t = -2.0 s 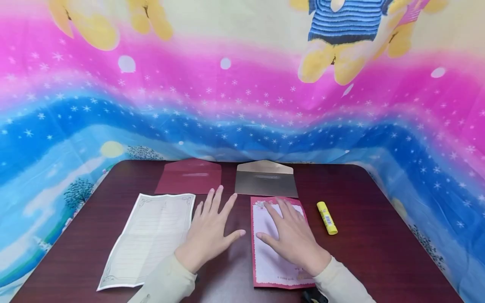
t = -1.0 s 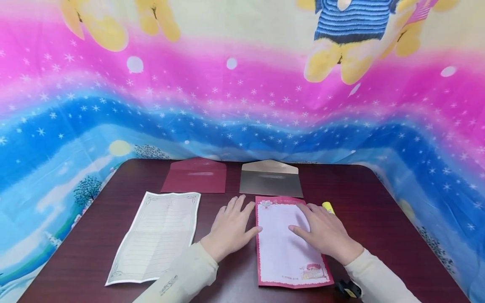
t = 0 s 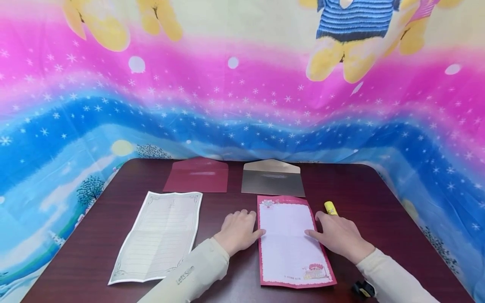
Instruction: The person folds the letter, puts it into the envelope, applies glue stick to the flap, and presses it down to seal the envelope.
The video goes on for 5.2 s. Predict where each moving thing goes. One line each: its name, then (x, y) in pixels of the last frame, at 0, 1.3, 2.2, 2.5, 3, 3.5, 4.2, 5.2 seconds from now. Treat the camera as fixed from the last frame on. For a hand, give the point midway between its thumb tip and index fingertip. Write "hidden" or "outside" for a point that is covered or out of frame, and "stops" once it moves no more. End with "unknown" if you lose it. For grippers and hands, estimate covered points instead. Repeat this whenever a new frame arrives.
pink-bordered letter paper: (292, 238) (290, 239) (287, 230) (286, 227) (282, 224) (283, 222) (284, 239) (275, 256)
left hand: (261, 227) (262, 241) (258, 228) (260, 221) (259, 219) (255, 220) (248, 223) (265, 243)
right hand: (315, 232) (312, 228) (312, 228) (311, 226) (308, 221) (306, 219) unknown

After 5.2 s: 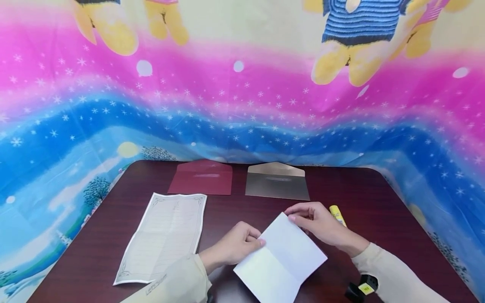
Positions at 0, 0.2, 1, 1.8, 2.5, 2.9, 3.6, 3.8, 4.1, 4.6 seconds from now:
pink-bordered letter paper: (280, 259) (277, 244) (273, 231) (278, 239) (278, 258) (284, 266) (275, 228) (275, 225) (277, 224) (287, 217)
left hand: (270, 246) (264, 233) (258, 227) (259, 231) (268, 245) (275, 254) (264, 243) (265, 236) (265, 233) (259, 204)
right hand: (291, 215) (303, 205) (290, 231) (294, 229) (287, 231) (279, 232) (286, 216) (284, 226) (288, 223) (298, 215)

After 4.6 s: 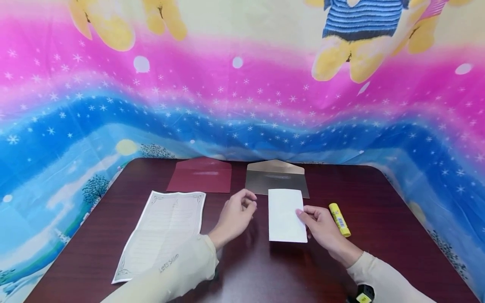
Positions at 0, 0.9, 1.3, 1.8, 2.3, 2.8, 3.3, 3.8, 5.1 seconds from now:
gold envelope: (277, 178) (277, 178) (272, 184) (268, 192) (267, 210) (271, 222) (267, 219) (267, 220) (262, 222)
left hand: (259, 202) (254, 184) (253, 199) (251, 199) (250, 201) (256, 198) (249, 196) (258, 203) (250, 207)

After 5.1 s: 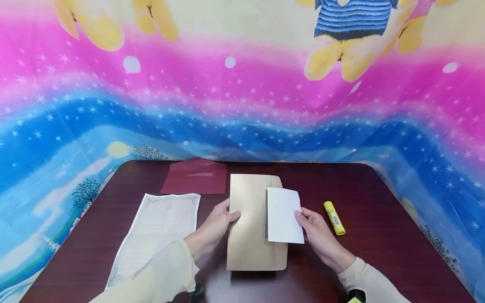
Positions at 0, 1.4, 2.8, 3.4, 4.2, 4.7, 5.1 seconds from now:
gold envelope: (257, 222) (260, 223) (261, 225) (263, 225) (267, 227) stops
left hand: (245, 208) (247, 209) (250, 211) (252, 211) (256, 215) stops
right hand: (295, 213) (295, 213) (294, 214) (289, 216) (282, 217) (279, 219) (276, 214)

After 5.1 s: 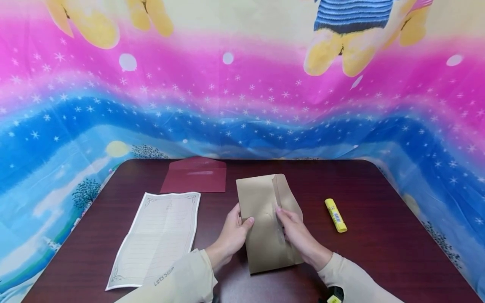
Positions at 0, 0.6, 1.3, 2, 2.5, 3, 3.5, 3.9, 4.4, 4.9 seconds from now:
gold envelope: (269, 223) (268, 221) (261, 215) (248, 204) (254, 202) (263, 205) (268, 212) (267, 219) stops
left hand: (257, 212) (257, 215) (252, 215) (245, 211) (250, 213) (229, 208) (233, 220) (233, 228) stops
right hand: (276, 213) (275, 212) (274, 206) (292, 209) (289, 212) (297, 209) (299, 210) (298, 216) stops

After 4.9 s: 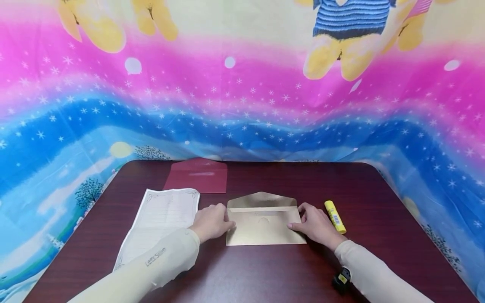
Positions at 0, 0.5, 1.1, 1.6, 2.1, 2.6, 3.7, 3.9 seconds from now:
yellow glue stick: (335, 217) (335, 217) (335, 217) (335, 217) (330, 215) (331, 215) (308, 211) (302, 211)
left hand: (233, 227) (241, 227) (258, 222) (270, 232) (278, 242) (283, 249) (272, 234) (270, 230)
right hand: (296, 220) (298, 219) (309, 211) (327, 209) (337, 217) (339, 223) (321, 215) (316, 215)

